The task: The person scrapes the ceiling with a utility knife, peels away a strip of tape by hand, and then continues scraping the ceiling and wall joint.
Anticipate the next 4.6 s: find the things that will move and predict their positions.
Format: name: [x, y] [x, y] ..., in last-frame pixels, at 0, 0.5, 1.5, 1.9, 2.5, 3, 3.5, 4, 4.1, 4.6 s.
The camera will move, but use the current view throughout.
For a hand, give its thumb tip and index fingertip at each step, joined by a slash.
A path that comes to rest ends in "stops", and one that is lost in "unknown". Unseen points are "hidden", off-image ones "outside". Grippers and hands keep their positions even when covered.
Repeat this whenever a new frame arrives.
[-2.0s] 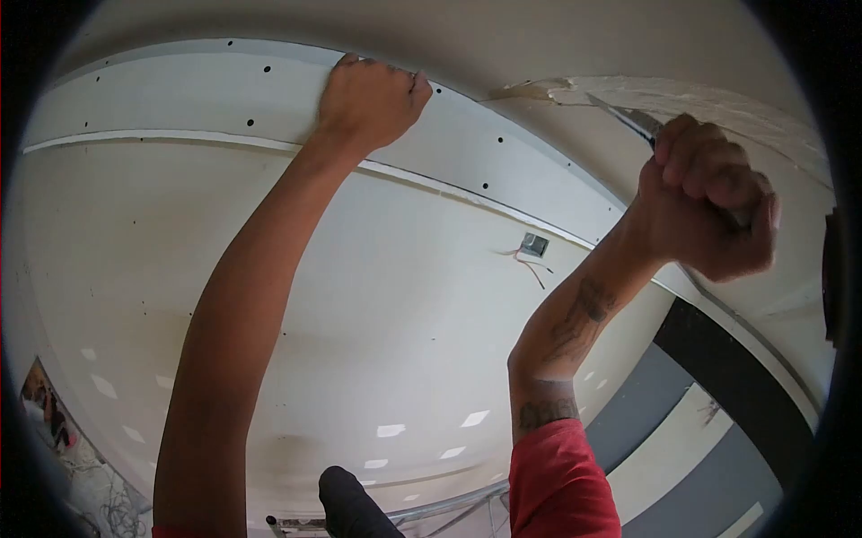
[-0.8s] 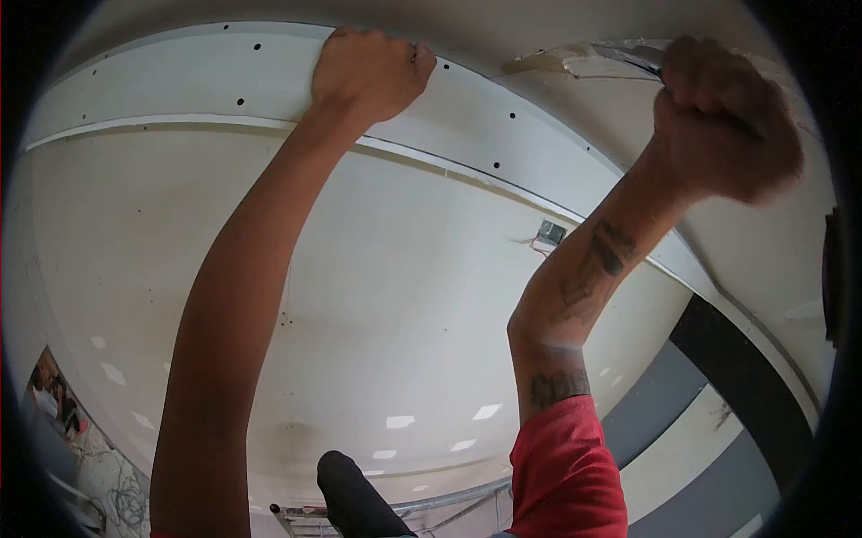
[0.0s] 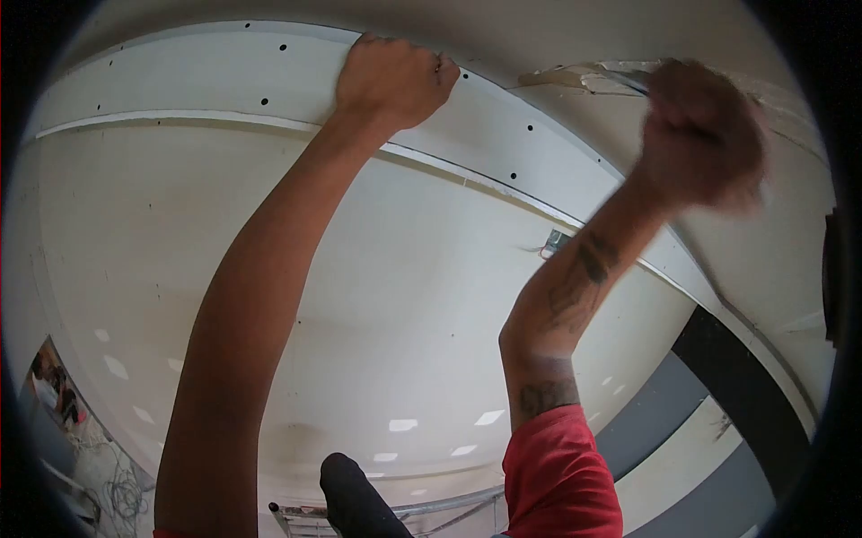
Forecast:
utility knife: [638, 83] [661, 111] [691, 123] [680, 102] [722, 137] [626, 98] [640, 87] [664, 106] [642, 83] [645, 83]
right hand: [716, 136]/[709, 126] [744, 182]/[702, 165] [782, 208]/[736, 182] [772, 190]/[739, 195] [797, 231]/[755, 219] [714, 176]/[696, 145] [738, 151]/[687, 137] [766, 191]/[701, 150] [759, 168]/[697, 139] [753, 165]/[699, 129]

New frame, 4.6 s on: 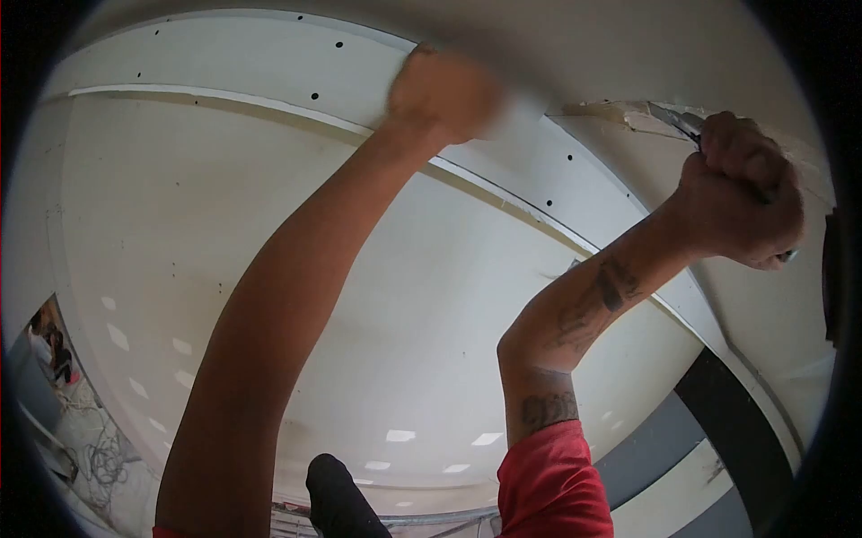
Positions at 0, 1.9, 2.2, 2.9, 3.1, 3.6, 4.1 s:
utility knife: [691, 128] [684, 138] [698, 151] [723, 178] [705, 155] [702, 150] [693, 143]
right hand: [782, 217]/[736, 178] [765, 273]/[735, 231] [768, 247]/[730, 224] [774, 285]/[752, 277] [772, 231]/[751, 233] [788, 210]/[748, 213] [778, 196]/[739, 192]

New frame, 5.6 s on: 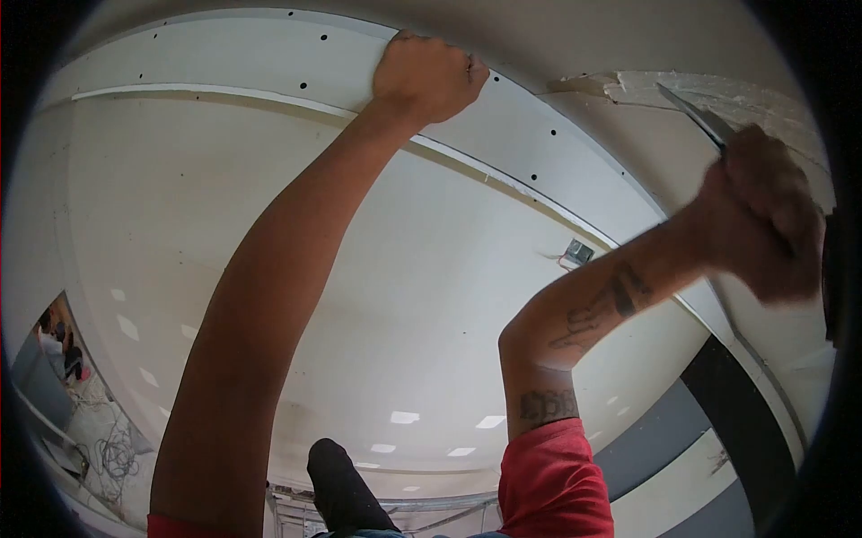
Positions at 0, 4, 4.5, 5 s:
utility knife: [717, 130] hidden hidden outside

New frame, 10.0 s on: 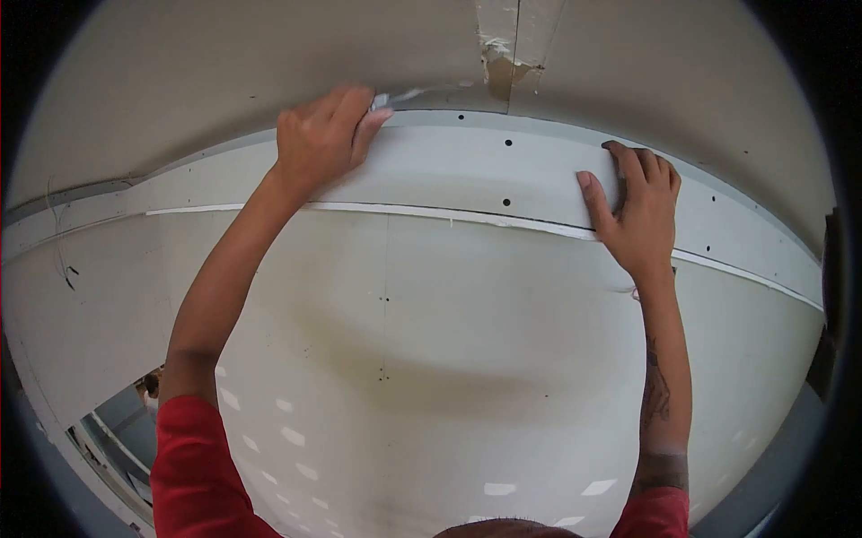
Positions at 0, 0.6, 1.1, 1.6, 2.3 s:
utility knife: [382, 101] [425, 66] [416, 62] [419, 64] [407, 133]
left hand: [387, 104]/[364, 102] [425, 78]/[400, 78] [427, 79]/[396, 71] [421, 77]/[392, 73] [407, 159]/[404, 126]
right hand: [585, 178]/[612, 150] [583, 178]/[612, 150] [588, 181]/[613, 151] [584, 181]/[612, 151] [551, 242]/[562, 178]

